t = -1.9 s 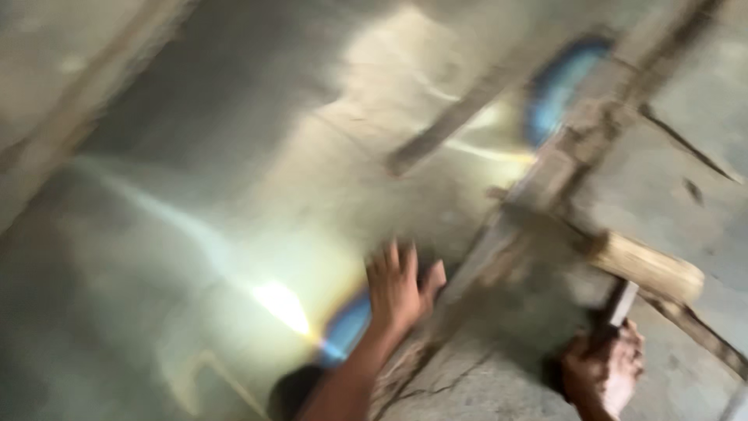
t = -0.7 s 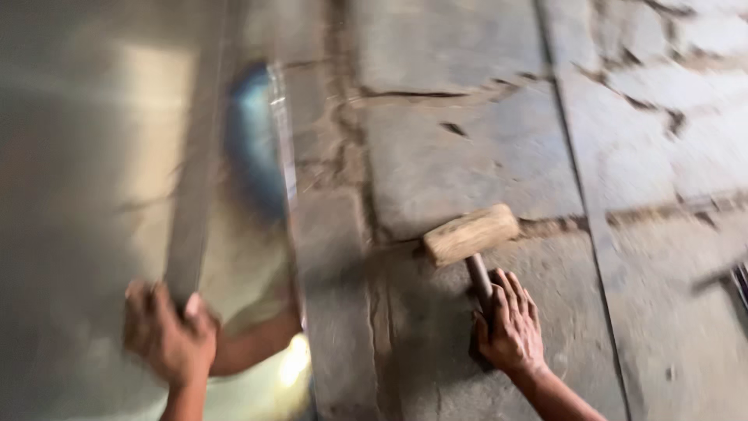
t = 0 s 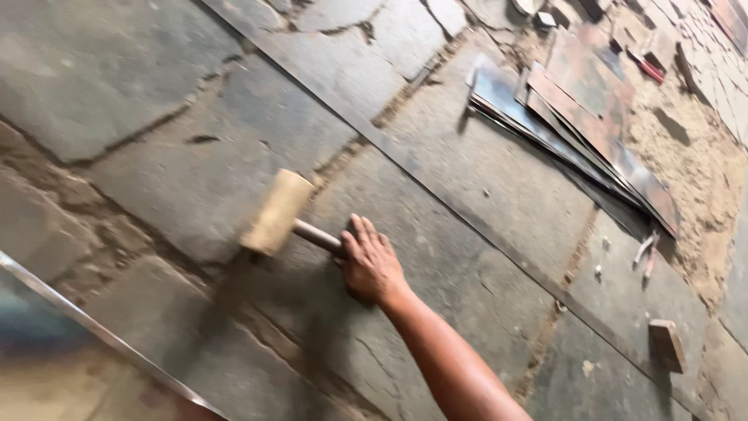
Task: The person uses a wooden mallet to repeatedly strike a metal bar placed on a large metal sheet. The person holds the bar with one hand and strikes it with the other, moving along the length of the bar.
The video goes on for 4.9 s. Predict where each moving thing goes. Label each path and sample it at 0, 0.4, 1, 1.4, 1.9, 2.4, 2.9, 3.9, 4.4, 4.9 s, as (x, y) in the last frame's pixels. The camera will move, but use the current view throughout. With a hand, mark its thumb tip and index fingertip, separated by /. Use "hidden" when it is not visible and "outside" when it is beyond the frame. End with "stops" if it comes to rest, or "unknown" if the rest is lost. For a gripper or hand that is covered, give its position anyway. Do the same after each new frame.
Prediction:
wooden mallet: (292, 223) (348, 309) (385, 358) (383, 356) (387, 360) (396, 372) outside outside outside outside
right hand: (340, 261)/(345, 234) (395, 358)/(393, 330) (422, 408)/(427, 374) (420, 408)/(424, 372) (424, 413)/(429, 377) outside/(448, 400) outside outside outside outside

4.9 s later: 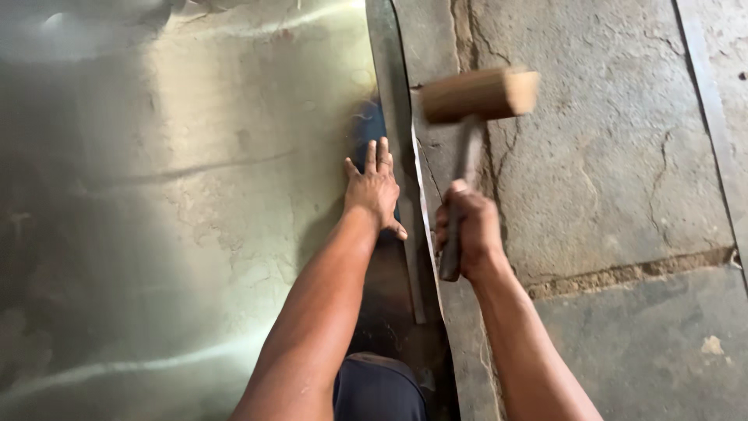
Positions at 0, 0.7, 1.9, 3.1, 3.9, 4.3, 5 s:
wooden mallet: (475, 117) (483, 27) (417, 45) (486, 185) (493, 280) (503, 350) (481, 275)
flat metal bar: (400, 158) (398, 156) (397, 156) (402, 157) (412, 186) (411, 193) (411, 179)
left hand: (399, 243)/(385, 158) (398, 244)/(383, 185) (401, 244)/(387, 178) (400, 239)/(390, 175) (404, 234)/(388, 167) (410, 227)/(387, 177) (399, 234)/(388, 162)
right hand: (459, 185)/(452, 199) (461, 94)/(448, 108) (418, 105)/(430, 119) (452, 255)/(454, 259) (470, 355)/(468, 365) (470, 398)/(479, 403) (463, 352)/(468, 360)

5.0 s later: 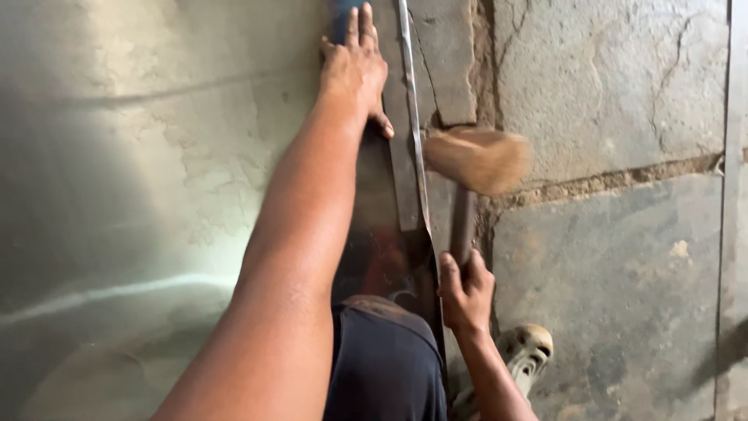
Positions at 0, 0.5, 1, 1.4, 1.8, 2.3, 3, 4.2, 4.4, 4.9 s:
wooden mallet: (469, 181) (441, 145) (461, 52) outside outside outside (516, 199) (560, 291) (561, 309) (543, 226)
flat metal bar: (394, 72) (390, 62) (384, 38) (381, 35) (380, 43) (380, 50) (380, 31) (333, 68) (333, 80) (326, 140)
left hand: (380, 140)/(367, 52) (378, 125)/(370, 49) (381, 144)/(366, 42) (384, 144)/(362, 49) (383, 144)/(364, 47) (383, 147)/(364, 39) (445, 121)/(423, 43) (353, 153)/(376, 115) (347, 166)/(365, 124) (360, 277)/(354, 233)
right hand: (446, 259)/(451, 268) (437, 220)/(445, 231) (430, 134)/(444, 146) (417, 49)/(426, 69) outside outside (484, 255)/(478, 267) (560, 356)/(582, 332) (567, 369)/(564, 347) (507, 304)/(537, 287)

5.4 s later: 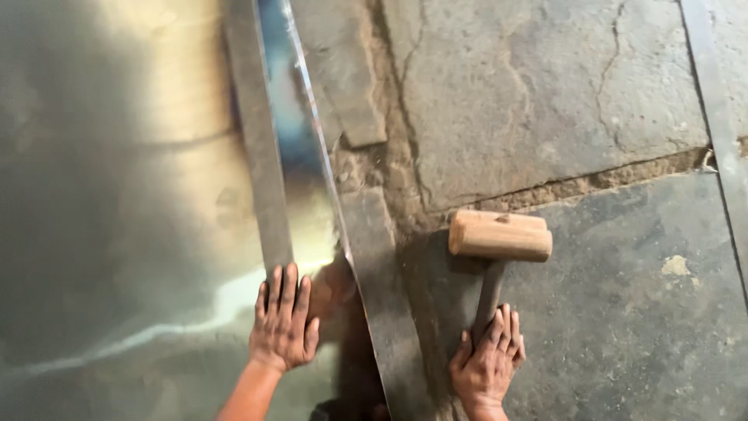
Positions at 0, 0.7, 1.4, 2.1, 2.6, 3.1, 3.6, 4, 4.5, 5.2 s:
wooden mallet: (498, 254) (490, 237) (494, 248) (476, 365) outside outside outside outside (459, 406) (522, 362)
flat metal bar: (263, 158) (344, 304) (373, 340) (377, 358) (396, 325) (400, 337) (402, 335) (399, 338) (398, 332) (389, 319)
left hand: (316, 320)/(304, 275) outside/(346, 390) (385, 370)/(356, 316) (385, 397)/(355, 310) (394, 366)/(366, 277) (403, 376)/(373, 286) (401, 373)/(372, 286) (404, 373)/(375, 286) (402, 375)/(374, 289) (388, 359)/(362, 270)
right hand: (465, 331)/(500, 309) (480, 310)/(509, 285) (483, 323)/(515, 295) outside outside outside outside outside outside (468, 419)/(473, 389)

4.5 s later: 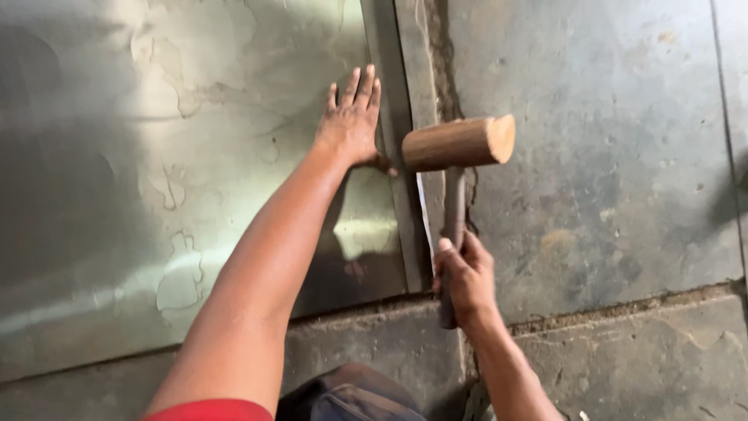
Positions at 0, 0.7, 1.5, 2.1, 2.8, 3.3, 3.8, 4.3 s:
wooden mallet: (456, 164) (530, 73) outside outside outside outside outside (446, 41)
flat metal bar: (393, 129) (386, 112) (389, 123) (389, 129) (390, 119) stops
left hand: (392, 178)/(374, 78) (380, 157)/(364, 55) (382, 162)/(366, 62) (385, 163)/(368, 62) (388, 161)/(368, 63) (387, 161)/(368, 61) (385, 162)/(369, 58) (385, 157)/(370, 53)
right hand: (457, 235)/(454, 239) (468, 158)/(473, 134) (438, 65)/(437, 74) (409, 28)/(421, 18) (413, 1)/outside (410, 23)/(423, 16) (429, 81)/(448, 61) (435, 135)/(452, 116)

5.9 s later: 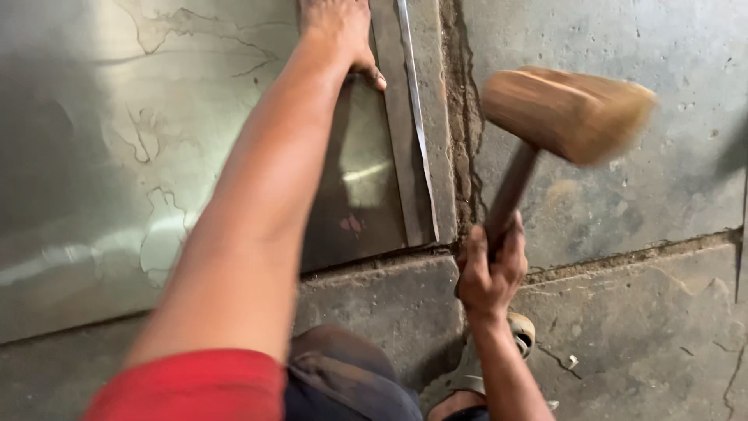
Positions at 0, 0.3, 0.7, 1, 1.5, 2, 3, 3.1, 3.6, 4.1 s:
wooden mallet: (540, 140) (528, 167) (532, 226) (504, 251) (477, 267) (471, 260) (478, 70) (504, 89) (501, 184) (512, 199)
flat metal bar: (394, 70) (396, 96) (397, 104) (399, 109) (400, 113) (395, 87) (389, 48) (392, 49) (391, 44) (384, 36)
left hand: (387, 93)/outside (394, 178)/(375, 65) (396, 175)/(377, 61) (398, 173)/(378, 61) (397, 175)/(376, 62) (394, 173)/(374, 57) (400, 169)/(373, 58) (399, 170)/(372, 59) (408, 142)/(375, 57) (454, 175)/(477, 112)
right hand: (474, 228)/(488, 210) (463, 252)/(474, 239) (463, 288)/(479, 270) (459, 308)/(476, 288) (451, 331)/(470, 307) (450, 325)/(472, 306) (461, 154)/(465, 155) (481, 167)/(475, 173) (487, 245)/(479, 257) (489, 256)/(478, 265)

